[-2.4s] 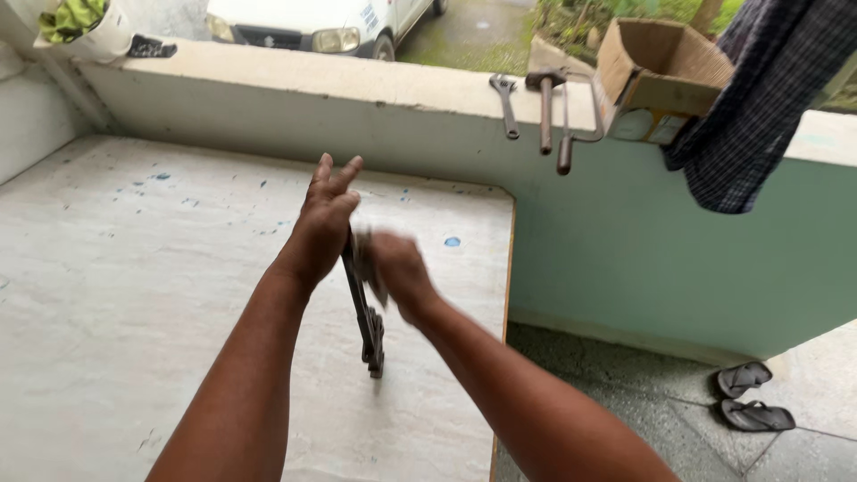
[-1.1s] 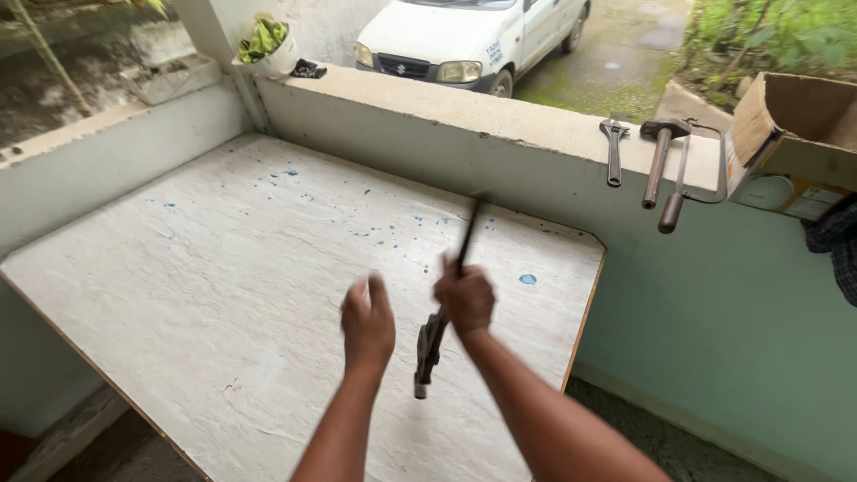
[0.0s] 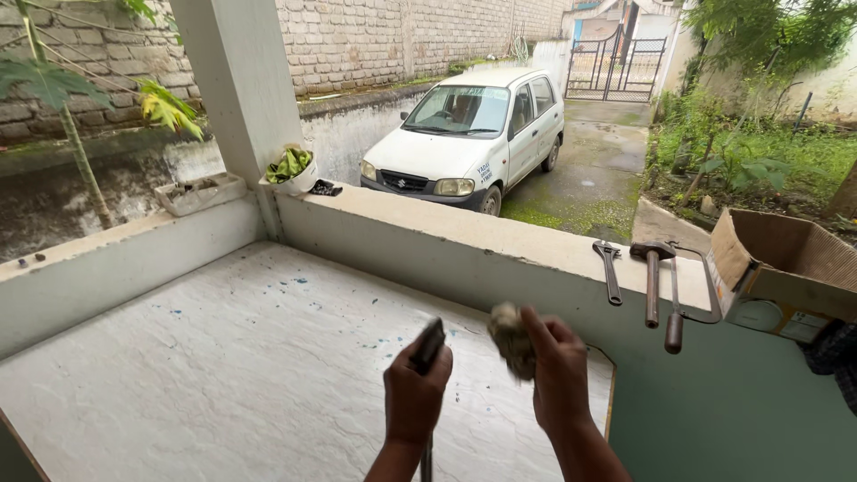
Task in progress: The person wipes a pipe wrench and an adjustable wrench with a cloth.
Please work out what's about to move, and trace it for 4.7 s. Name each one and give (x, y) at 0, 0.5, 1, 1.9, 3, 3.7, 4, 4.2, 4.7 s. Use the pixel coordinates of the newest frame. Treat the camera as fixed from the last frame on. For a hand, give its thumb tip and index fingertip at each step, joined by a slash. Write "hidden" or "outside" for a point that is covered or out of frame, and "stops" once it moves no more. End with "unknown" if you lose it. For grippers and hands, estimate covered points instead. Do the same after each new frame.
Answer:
pipe wrench with red handle: (424, 395) (418, 442) (415, 427) (413, 403) (415, 408) (418, 407) (420, 411) (423, 416) (430, 397)
beige cloth: (512, 340) (424, 317) (409, 324) (423, 305) (431, 345) (433, 334) (426, 338) (430, 318) (457, 301)
left hand: (443, 341)/(440, 341) (442, 353)/(437, 355) (434, 353)/(429, 364) (431, 360)/(427, 338) (434, 345)/(427, 330) (433, 351)/(432, 332) (433, 350)/(431, 339) (434, 346)/(426, 325) (450, 362)/(433, 365)
right hand: (529, 316)/(519, 332) (406, 344)/(420, 341) (410, 301)/(413, 318) (430, 289)/(438, 295) (424, 335)/(434, 339) (423, 318)/(435, 328) (424, 327)/(433, 334) (422, 326)/(440, 324) (450, 322)/(455, 300)

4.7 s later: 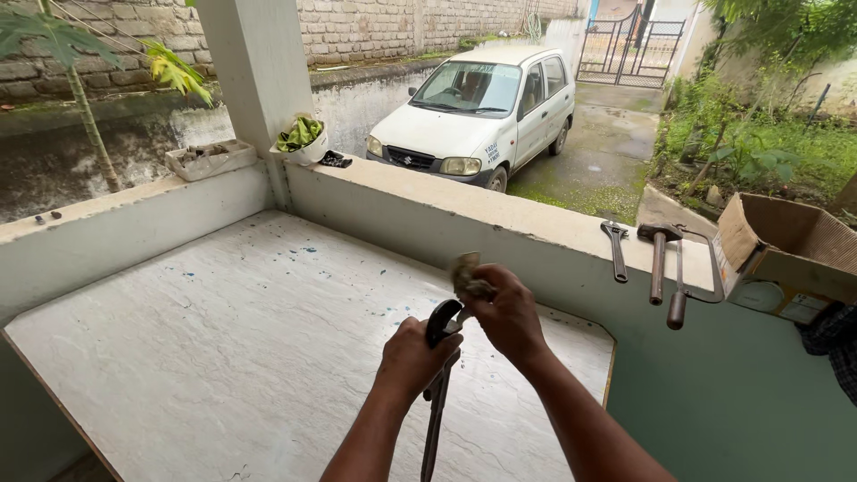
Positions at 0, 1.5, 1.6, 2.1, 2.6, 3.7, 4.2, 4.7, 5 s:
pipe wrench with red handle: (441, 368) (424, 378) (421, 380) (414, 374) (419, 378) (427, 388) (422, 376) (426, 388) (431, 376)
beige cloth: (469, 278) (412, 310) (423, 313) (410, 311) (423, 303) (441, 338) (433, 347) (429, 341) (436, 316)
left hand: (461, 335)/(444, 339) (432, 331)/(427, 325) (428, 328)/(420, 329) (420, 324)/(412, 316) (428, 317)/(419, 305) (422, 320)/(434, 319) (412, 314)/(428, 314) (408, 316)/(436, 325) (413, 315)/(431, 324)
right hand: (462, 298)/(467, 278) (423, 325)/(421, 325) (428, 322)/(427, 320) (418, 318)/(418, 313) (427, 310)/(429, 300) (446, 345)/(439, 326) (444, 356)/(445, 351) (445, 351)/(443, 337) (458, 334)/(455, 321)

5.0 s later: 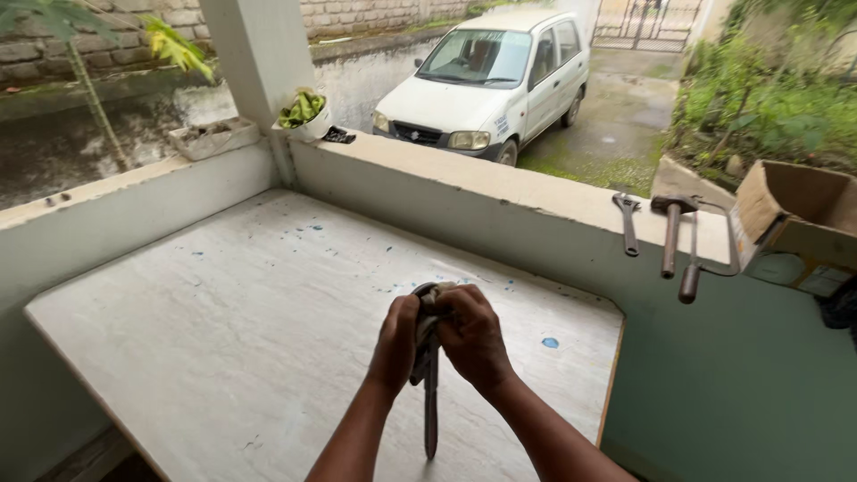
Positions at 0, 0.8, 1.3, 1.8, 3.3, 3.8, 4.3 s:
beige cloth: (431, 305) (441, 336) (433, 365) (446, 319) (465, 314) (469, 345) (468, 339)
left hand: (408, 305)/(427, 313) (404, 301)/(424, 309) (399, 293)/(412, 283) (417, 291)/(428, 305) (447, 299)/(429, 323) (463, 296)/(450, 327) (460, 330)/(444, 323)
right hand: (454, 322)/(450, 309) (437, 346)/(445, 334) (431, 359)/(430, 358) (440, 329)/(443, 334) (453, 331)/(459, 321) (467, 327)/(473, 332) (439, 290)/(453, 302)

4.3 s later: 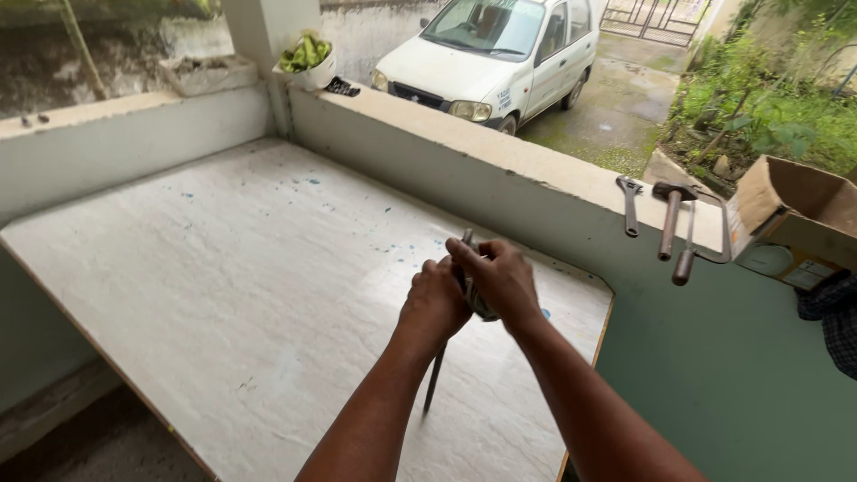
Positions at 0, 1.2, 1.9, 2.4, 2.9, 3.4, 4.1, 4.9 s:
pipe wrench with red handle: (446, 328) (378, 301) (151, 283) (140, 248) (180, 228) (188, 204) (225, 204) (224, 205)
beige cloth: (481, 295) (459, 294) (265, 304) hidden hidden hidden hidden hidden
left hand: (473, 286)/(455, 278) (365, 324)/(342, 328) (157, 306)/(133, 327) (139, 269)/(115, 284) (174, 236)/(154, 241) (168, 220)/(161, 222) (206, 210)/(200, 211) (211, 213)/(203, 214)
right hand: (457, 243)/(467, 258) (477, 243)/(458, 262) (268, 282)/(281, 280) (257, 235)/(265, 264) (215, 208)/(220, 219) (220, 189)/(223, 205) (254, 195)/(258, 202) (248, 193)/(259, 200)

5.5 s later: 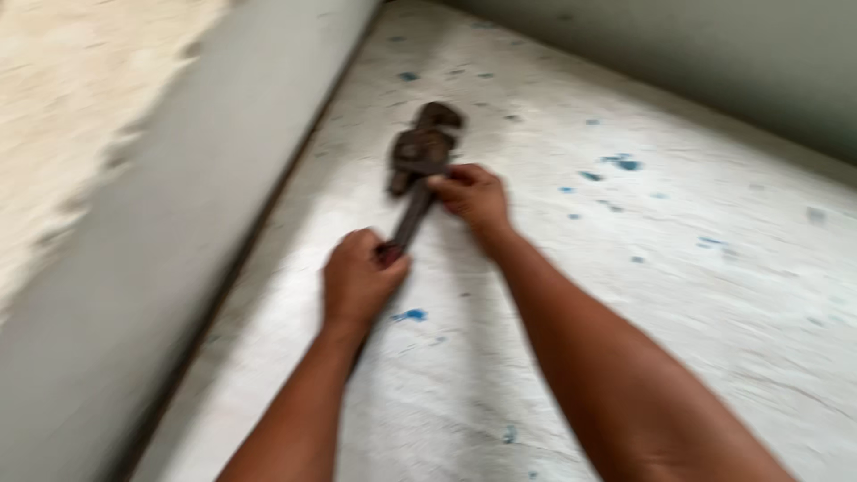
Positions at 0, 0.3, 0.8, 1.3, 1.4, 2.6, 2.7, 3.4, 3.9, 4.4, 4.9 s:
pipe wrench with red handle: (408, 225) (402, 221) (407, 218) (403, 191) (399, 190) (424, 171) (414, 192) (414, 192) hidden hidden hidden
left hand: (407, 260)/(385, 262) (404, 254)/(384, 260) (413, 250)/(388, 254) (409, 240)/(381, 234) (403, 238)/(378, 239) (415, 212)/(387, 195) (434, 218)/(409, 199) outside outside outside outside
right hand: (434, 180)/(443, 173) (432, 176)/(438, 168) (438, 172)/(444, 165) (433, 152)/(444, 141) (428, 155)/(441, 145) (468, 215)/(484, 186) (490, 230)/(505, 202) outside outside outside outside

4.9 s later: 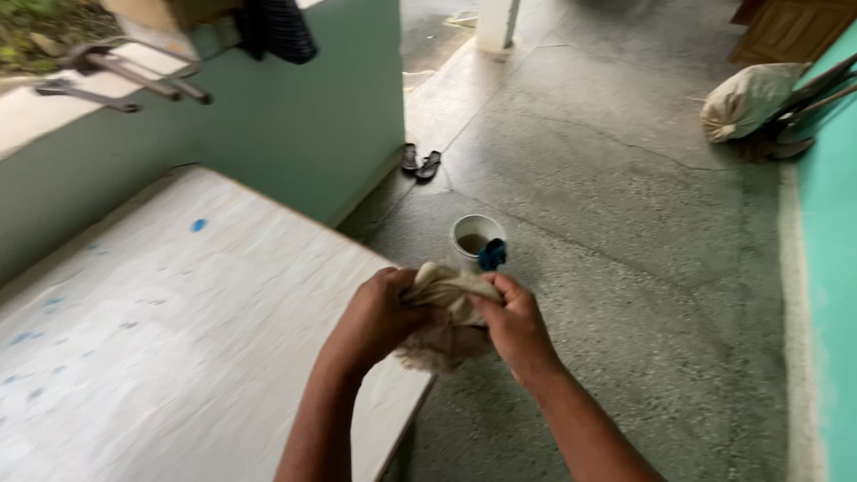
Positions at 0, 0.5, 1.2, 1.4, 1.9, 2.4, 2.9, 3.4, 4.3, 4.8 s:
beige cloth: (445, 319) (524, 204) (545, 100) (521, 82) (470, 74) (368, 73) (282, 30) (261, 51) (255, 52) (251, 42)
left hand: (441, 305)/(433, 290) (496, 166)/(495, 175) (510, 71)/(478, 68) (507, 59)/(491, 65) (429, 54)/(432, 68) (305, 61)/(311, 75) (198, 31)/(208, 47) (224, 52)/(217, 65) (243, 89)/(234, 97) (199, 68)/(193, 81)
right hand: (471, 291)/(466, 290) (575, 181)/(566, 185) (546, 91)/(538, 95) (520, 65)/(503, 65) (462, 68)/(452, 59) (363, 67)/(353, 60) (273, 21)/(266, 15) (249, 43)/(237, 42) (245, 46)/(232, 42) (241, 33)/(229, 33)

